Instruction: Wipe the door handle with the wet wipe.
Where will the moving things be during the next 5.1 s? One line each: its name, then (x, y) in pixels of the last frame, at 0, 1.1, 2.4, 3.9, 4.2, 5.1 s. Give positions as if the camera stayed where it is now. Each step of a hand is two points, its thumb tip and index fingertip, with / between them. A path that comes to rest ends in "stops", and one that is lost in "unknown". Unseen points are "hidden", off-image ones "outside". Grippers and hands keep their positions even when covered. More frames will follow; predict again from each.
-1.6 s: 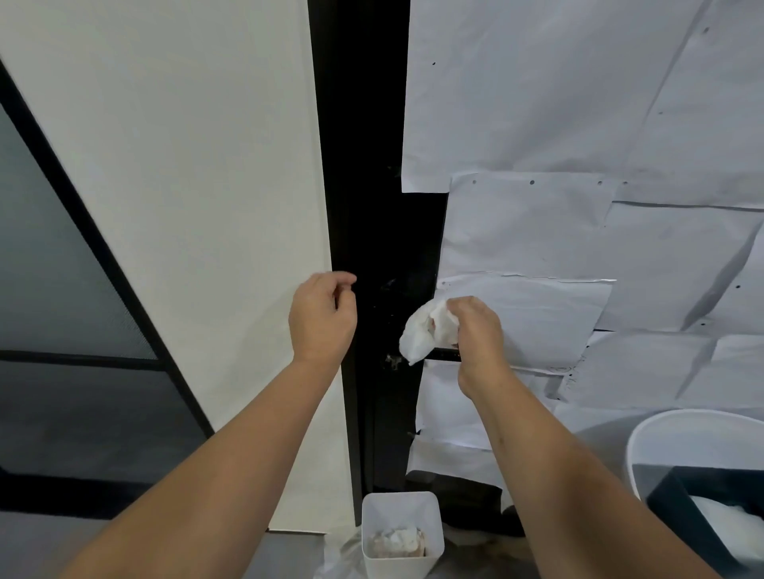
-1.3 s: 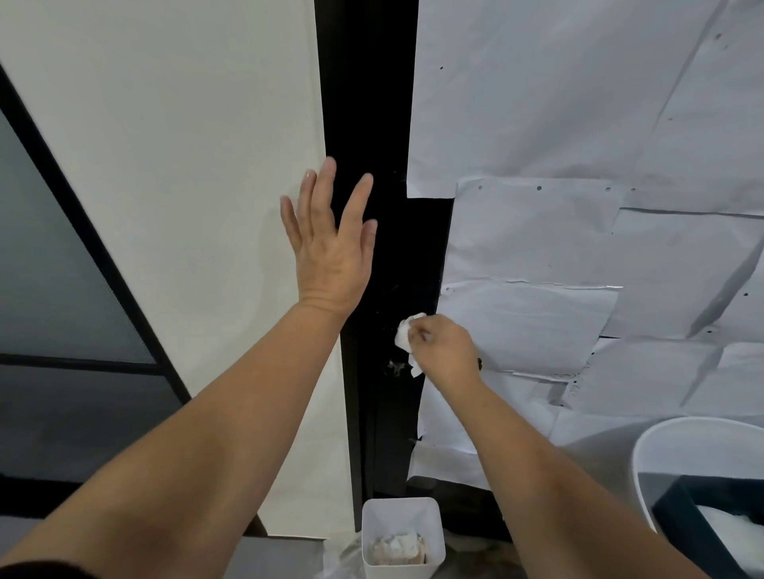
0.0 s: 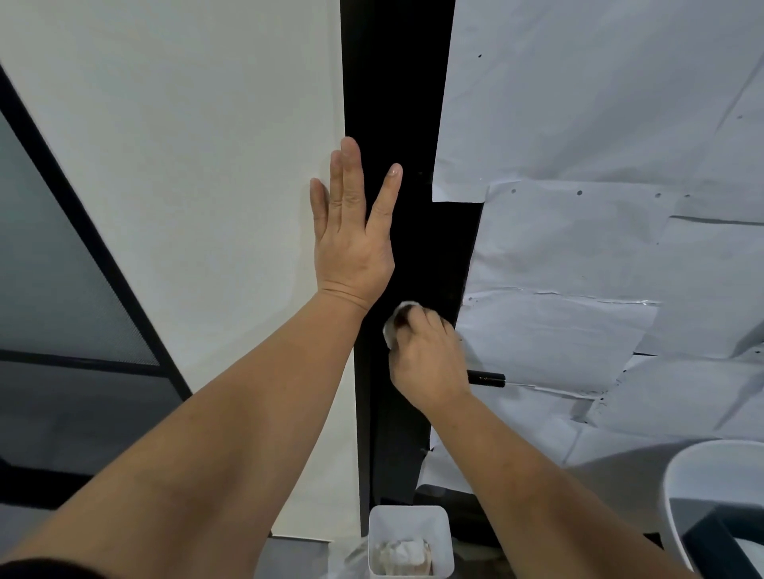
crumpled white wet wipe: (398, 320) (421, 335) (387, 334) (431, 315) (407, 360) (437, 344)
left hand: (362, 208)/(385, 160) (359, 210)/(392, 164) (368, 208)/(388, 172) (375, 211)/(395, 177) (365, 209)/(394, 176) (389, 211)/(395, 179)
right hand: (401, 349)/(402, 338) (422, 357)/(433, 337) (385, 365)/(385, 335) (438, 336)/(429, 324) (421, 373)/(410, 360) (415, 395)/(425, 356)

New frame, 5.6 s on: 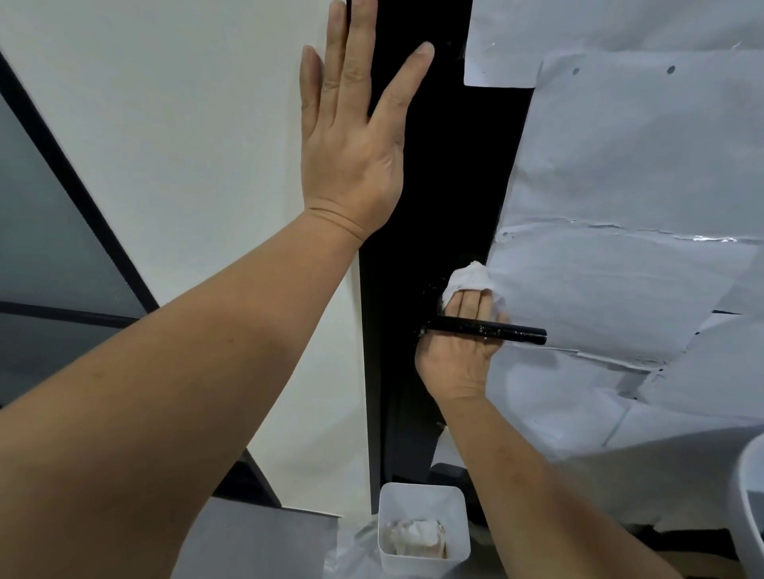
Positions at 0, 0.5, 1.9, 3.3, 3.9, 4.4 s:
crumpled white wet wipe: (470, 282) (470, 290) (403, 321) (403, 325) (400, 316) (401, 289)
left hand: (408, 81)/(408, 50) (382, 90)/(408, 50) (388, 76)/(412, 58) (371, 93)/(409, 58) (357, 109)/(399, 60) (364, 107)/(400, 60)
right hand: (440, 337)/(465, 292) (437, 348)/(459, 300) (389, 374)/(403, 329) (410, 352)/(408, 330) (379, 334)/(389, 317) (362, 316)/(379, 291)

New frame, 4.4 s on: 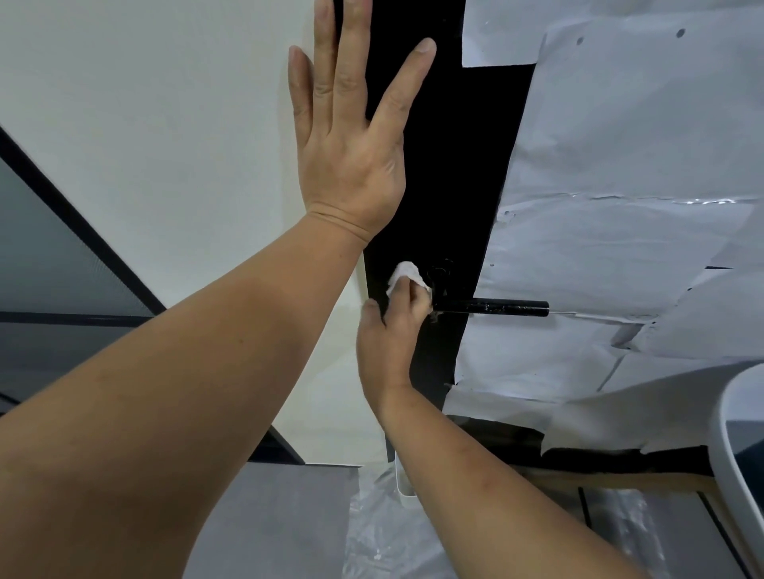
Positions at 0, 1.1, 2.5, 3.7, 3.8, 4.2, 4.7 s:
crumpled white wet wipe: (406, 275) (407, 277) (412, 303) (415, 249) (409, 258) (408, 279) (412, 294)
left hand: (356, 97)/(392, 42) (364, 98)/(391, 43) (377, 88)/(400, 44) (377, 79)/(402, 42) (381, 76)/(402, 42) (368, 95)/(393, 45) (371, 100)/(389, 49)
right hand: (371, 304)/(384, 277) (372, 291)/(388, 279) (410, 343)/(410, 309) (383, 289)/(397, 266) (372, 294)/(383, 280) (378, 308)/(388, 288) (380, 300)/(406, 282)

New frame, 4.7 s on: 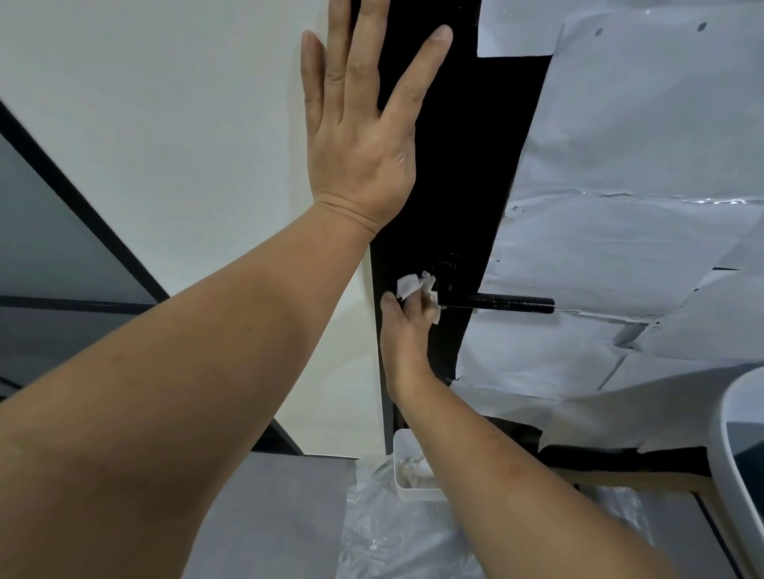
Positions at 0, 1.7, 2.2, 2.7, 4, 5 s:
crumpled white wet wipe: (417, 288) (423, 266) (425, 287) (426, 268) (420, 280) (417, 253)
right hand: (385, 292)/(411, 276) (389, 311)/(404, 275) (384, 316)/(406, 291) (381, 298)/(392, 284) (451, 298)/(441, 292) (417, 278)/(419, 263)

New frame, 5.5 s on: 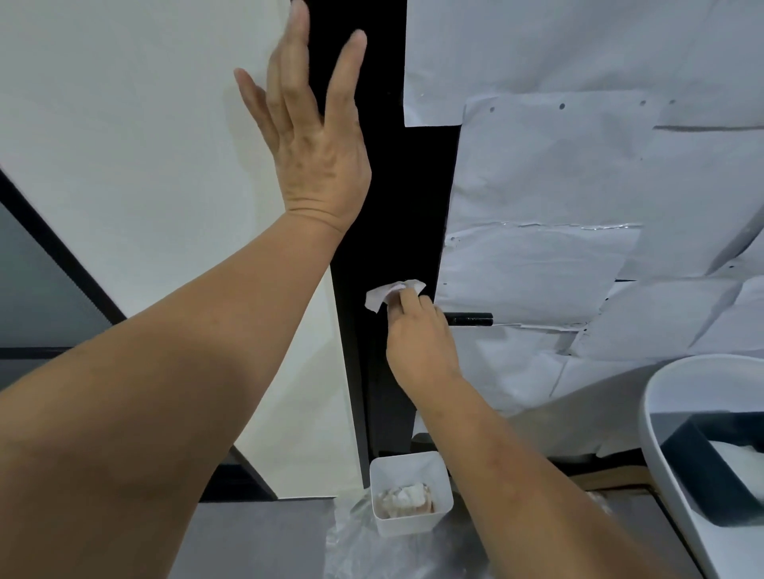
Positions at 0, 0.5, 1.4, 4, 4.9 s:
crumpled white wet wipe: (393, 291) (406, 298) (477, 295) (359, 323) (372, 283)
left hand: (324, 106)/(340, 37) (304, 127)/(354, 50) (309, 121)/(358, 56) (305, 111)/(344, 57) (307, 118)/(344, 59)
right hand: (407, 321)/(394, 301) (430, 347)/(413, 310) (475, 337)/(493, 302) (360, 316)/(351, 309) (380, 293)/(371, 278)

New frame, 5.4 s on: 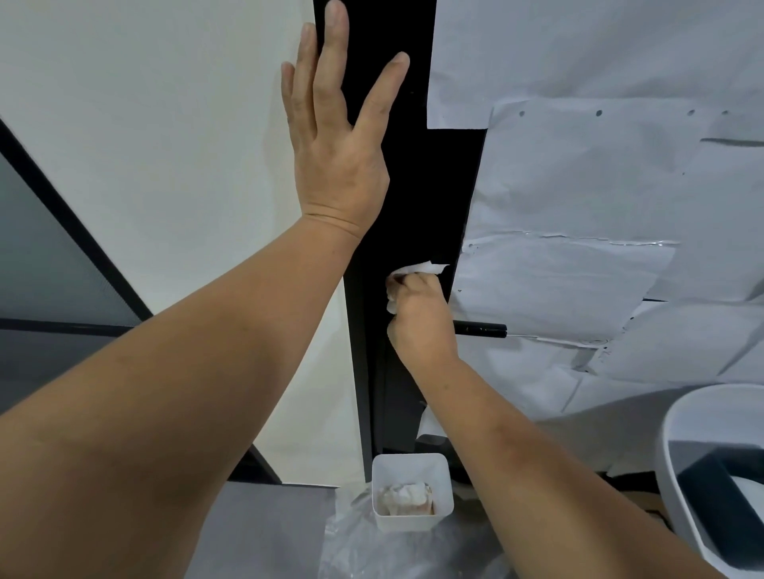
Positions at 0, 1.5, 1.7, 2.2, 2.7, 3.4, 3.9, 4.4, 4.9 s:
crumpled white wet wipe: (412, 275) (405, 318) (403, 314) (429, 296) (431, 311) (439, 314) (440, 310) (448, 321) (470, 320)
left hand: (325, 114)/(371, 55) (330, 124)/(381, 58) (324, 126)/(377, 58) (331, 123)/(379, 65) (335, 129)/(387, 64) (338, 124)/(386, 64) (338, 120)/(386, 65) stops
right hand: (413, 317)/(392, 286) (419, 313)/(409, 308) (415, 310)/(409, 310) (417, 343)/(404, 328) (441, 347)/(427, 311) (439, 340)/(429, 306) (432, 345)/(421, 305) (456, 353)/(440, 310) (470, 343)/(454, 309)

